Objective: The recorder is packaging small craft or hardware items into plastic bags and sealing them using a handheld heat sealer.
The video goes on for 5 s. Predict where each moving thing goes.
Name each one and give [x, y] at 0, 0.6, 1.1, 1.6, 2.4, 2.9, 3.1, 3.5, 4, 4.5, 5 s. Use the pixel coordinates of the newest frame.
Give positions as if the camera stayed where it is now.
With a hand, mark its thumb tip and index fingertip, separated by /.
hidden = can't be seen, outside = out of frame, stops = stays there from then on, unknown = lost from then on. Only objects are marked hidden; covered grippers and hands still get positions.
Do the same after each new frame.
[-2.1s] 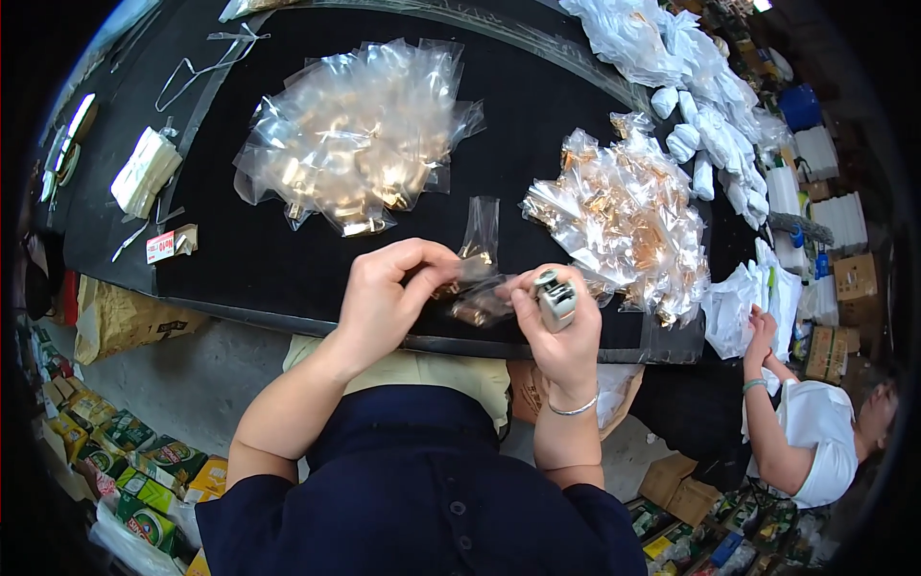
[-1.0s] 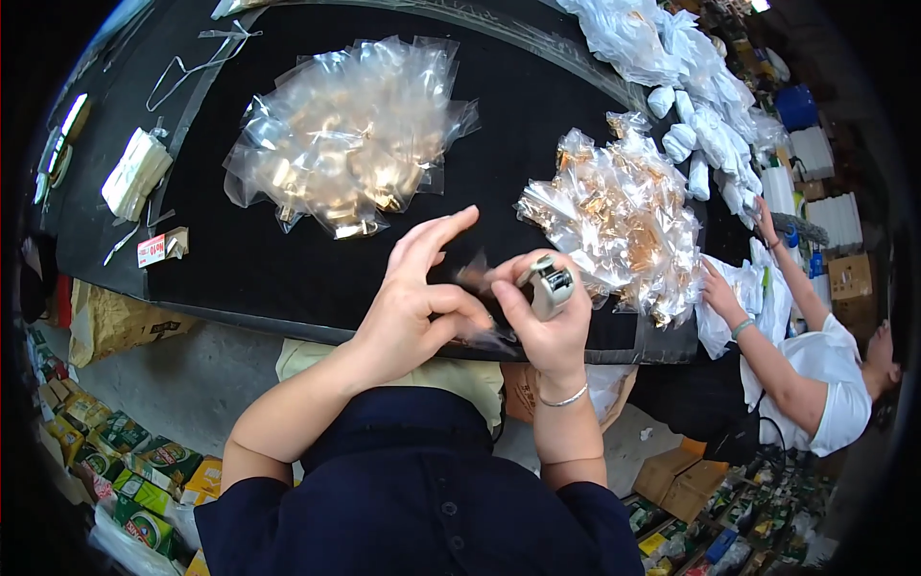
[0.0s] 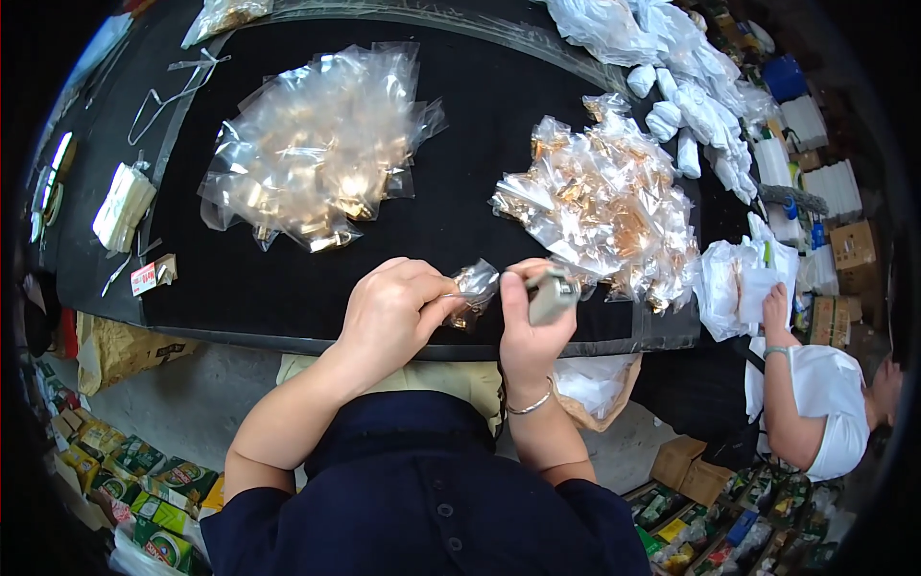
grey handheld stapler-style sealer: [551, 295] [604, 309] [684, 275] [632, 236] [671, 187] [657, 178] [683, 190] [590, 133] [418, 44] [391, 45] [539, 182]
heap of closed clear packets of gold parts: [604, 202] [604, 202] [610, 207] [583, 180] [568, 164] [546, 140] [547, 145] [570, 138] stops
small clear bag of gold parts: [465, 301] [560, 266] hidden hidden hidden hidden hidden hidden hidden hidden hidden
small clear bag of gold parts: [475, 285] [580, 263] hidden hidden hidden hidden hidden hidden hidden hidden hidden
left hand: [452, 302]/[451, 291] [504, 333]/[524, 264] [540, 262]/[580, 223] [526, 191]/[544, 148] [593, 272]/[611, 258] [569, 231]/[586, 214] [608, 291]/[633, 273] outside/[680, 561] [462, 250]/[481, 250] [421, 283]/[441, 283] [422, 265]/[409, 204]
right hand: [505, 274]/[524, 273] [586, 282]/[606, 279] [676, 260]/[673, 257] [617, 219]/[618, 231] [656, 176]/[653, 176] [647, 161]/[642, 169] [675, 174]/[681, 187] [544, 124]/[552, 117] [393, 75]/[410, 59] [379, 74]/[398, 59] [490, 202]/[500, 184]

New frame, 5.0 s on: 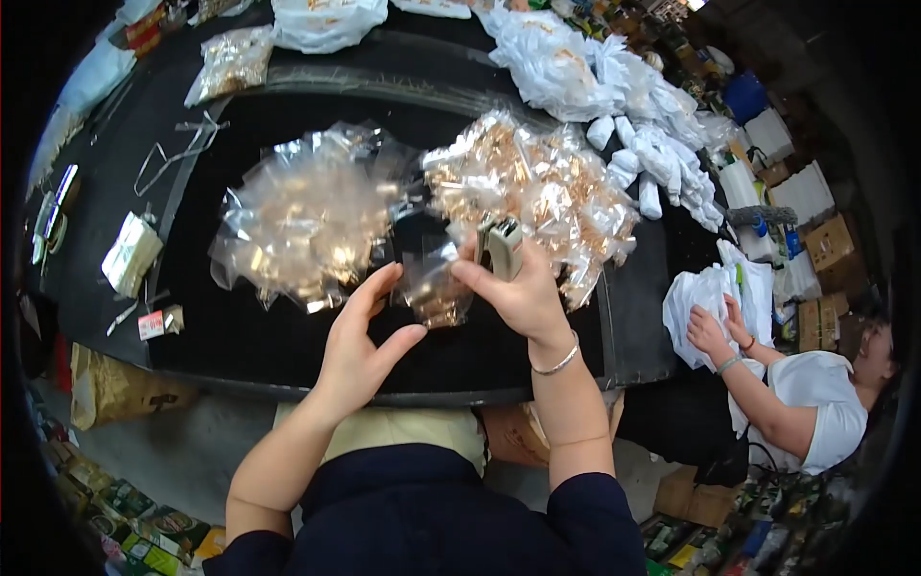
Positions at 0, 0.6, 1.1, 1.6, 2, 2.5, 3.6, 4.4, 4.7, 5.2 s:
grey handheld stapler-style sealer: [501, 246] [514, 305] [515, 316] [513, 316] [532, 308] [469, 268] [478, 306] [525, 312] [503, 329] [515, 315]
small clear bag of gold parts: [432, 291] [440, 324] [427, 326] [429, 324] [414, 325] [412, 333] [443, 364] [460, 364] [452, 338] [453, 334]
small clear bag of gold parts: [445, 278] [460, 312] [444, 314] [448, 320] [470, 304] hidden hidden hidden hidden hidden
small clear bag of gold parts: hidden hidden hidden hidden hidden hidden [437, 325] [462, 323] stops
left hand: [404, 324]/[391, 270] [430, 315]/[425, 307] [420, 313]/[406, 304] [420, 320]/[411, 319] [392, 323]/[394, 320] [399, 333]/[401, 329] [426, 339]/[432, 330] [453, 340]/[464, 336] [444, 320]/[450, 318] [435, 324]/[432, 325]
right hand: [460, 266]/[467, 250] [468, 311]/[481, 301] [464, 316]/[478, 308] [463, 314]/[485, 303] [486, 295]/[506, 291] [431, 274]/[439, 265] [452, 322]/[458, 300] [477, 323]/[491, 300] [459, 336]/[476, 317] [473, 316]/[487, 306]

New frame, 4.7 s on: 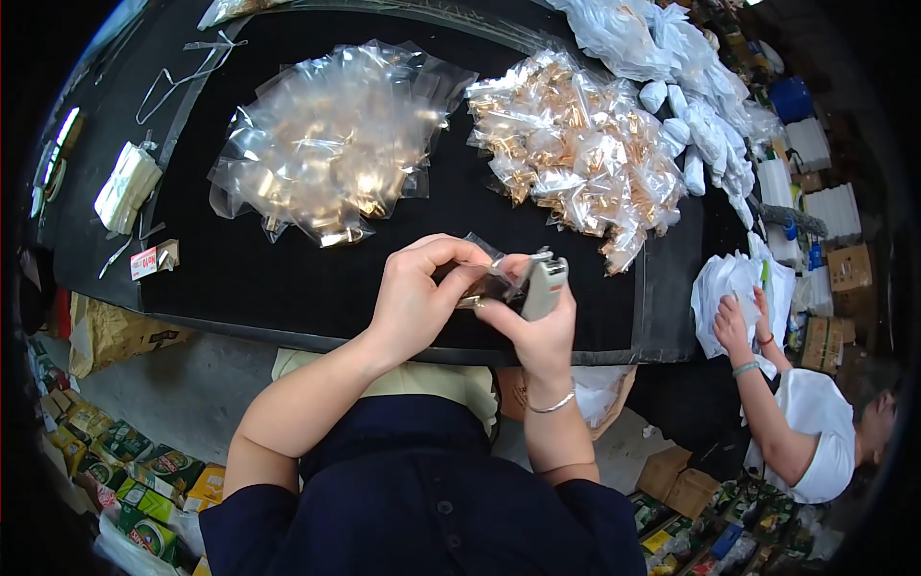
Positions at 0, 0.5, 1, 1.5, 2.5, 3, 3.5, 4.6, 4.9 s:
grey handheld stapler-style sealer: [541, 285] [554, 270] [545, 292] [464, 112] [561, 284] [599, 293] [564, 274] [546, 286] [535, 206]
small clear bag of gold parts: hidden hidden hidden hidden [469, 301] [473, 300] [488, 299] hidden hidden
small clear bag of gold parts: hidden hidden hidden hidden [487, 272] [528, 275] [504, 272] hidden hidden
left hand: [475, 267]/[482, 265] [465, 271]/[461, 271] [493, 313]/[486, 304] [444, 291]/[440, 267] [454, 292]/[450, 273] [459, 292]/[460, 286] [481, 279]/[487, 272] [494, 315]/[496, 303] [370, 242]/[355, 202]
right hand: [490, 287]/[512, 267] [508, 266]/[523, 256] [489, 281]/[513, 274] [422, 140]/[451, 104] [509, 281]/[527, 274] [550, 269]/[563, 268] [520, 265]/[526, 259] [493, 277]/[519, 264] [474, 211]/[504, 180]

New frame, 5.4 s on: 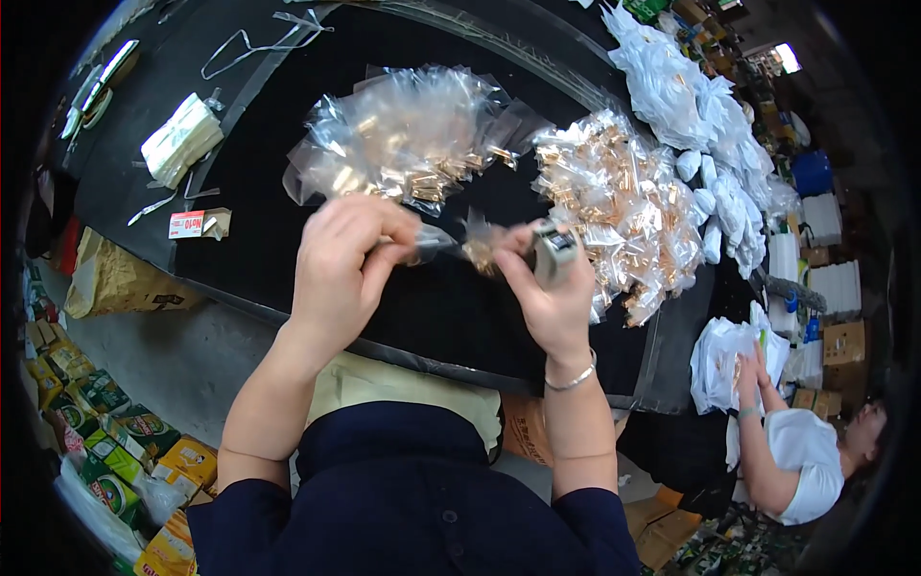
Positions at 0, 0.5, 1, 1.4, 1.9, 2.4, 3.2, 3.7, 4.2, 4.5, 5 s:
grey handheld stapler-style sealer: [553, 253] [570, 294] [573, 298] [580, 305] [583, 326] [581, 326] [586, 324] [511, 236] [550, 147] [552, 138] [560, 255]
small clear bag of gold parts: [484, 246] [499, 291] [502, 293] [511, 291] [527, 311] [528, 311] [541, 325] [541, 318] stops
small clear bag of gold bars: [426, 242] [419, 274] [414, 272] [401, 280] [517, 348] [510, 327] [538, 333] hidden hidden hidden hidden
small clear bag of gold bars: [432, 245] [429, 308] [446, 289] [446, 289] [446, 289] [446, 289] [446, 289] [446, 289] [425, 245] [436, 245] [463, 322]
small clear bag of gold bars: hidden [430, 247] [420, 239] [426, 234] [426, 234] [426, 234] [426, 234] [426, 234] [419, 221] hidden hidden
small clear bag of gold parts: hidden hidden hidden hidden hidden hidden hidden hidden [488, 194] [488, 180] [482, 268]
left hand: [397, 234]/[394, 228] [409, 269]/[394, 232] [396, 278]/[383, 251] [378, 262]/[380, 248] [505, 321]/[512, 323] [512, 299]/[511, 299] [507, 320]/[504, 291] [426, 252]/[392, 197] [419, 245]/[406, 218] [421, 236]/[417, 226] [461, 310]/[471, 310]
right hand: [502, 253]/[523, 239] [519, 295]/[540, 277] [528, 291]/[544, 280] [534, 292]/[550, 285] [537, 314]/[554, 306] [538, 318]/[556, 308] [544, 301]/[572, 296] [466, 252]/[482, 237] [507, 158]/[522, 146] [504, 148]/[520, 137] [512, 250]/[531, 240]

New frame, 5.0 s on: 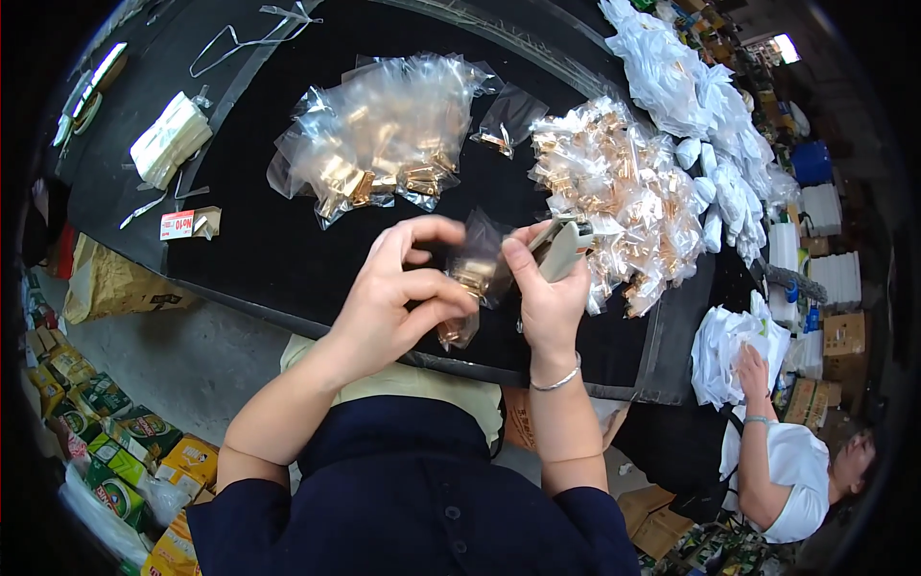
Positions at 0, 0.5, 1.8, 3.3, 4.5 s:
grey handheld stapler-style sealer: [558, 248] [595, 196] [542, 283] [493, 126] [549, 278]
small clear bag of gold bars: [459, 320] [481, 278] [481, 288] hidden hidden
small clear bag of gold bars: hidden hidden hidden [337, 191] [372, 289]
left hand: [457, 305]/[468, 305] [475, 277]/[477, 253] [470, 272]/[474, 266] [321, 183]/[302, 182] [355, 277]/[358, 260]
right hand: [509, 243]/[528, 232] [542, 193]/[566, 180] [499, 284]/[516, 270] [444, 136]/[462, 123] [497, 276]/[514, 262]

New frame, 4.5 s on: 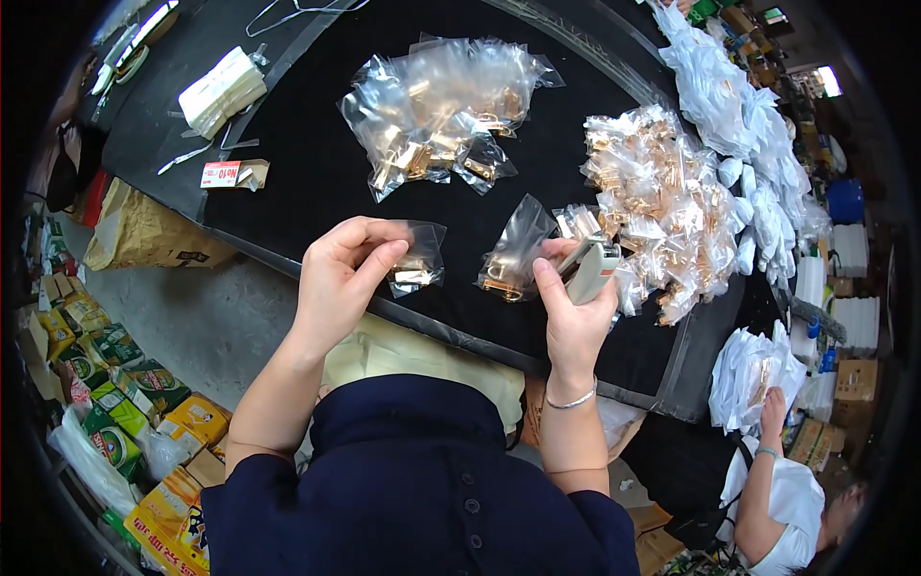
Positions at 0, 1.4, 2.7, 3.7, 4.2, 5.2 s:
grey handheld stapler-style sealer: [591, 269] [580, 230] [585, 291] [635, 307] [633, 156] [626, 146]
small clear bag of gold bars: [414, 259] [498, 302] [512, 301] hidden hidden hidden
small clear bag of gold parts: hidden [514, 230] [519, 289] hidden hidden hidden
left hand: [399, 245]/[403, 228] [484, 290]/[487, 286] [496, 294]/[495, 280] [599, 264]/[620, 205] [724, 417]/[692, 507] [690, 497]/outside
right hand: [541, 261]/[559, 250] [538, 226]/[553, 219] [541, 277]/[561, 271] [617, 282]/[620, 263] [580, 159]/[599, 132] [575, 138]/[593, 130]

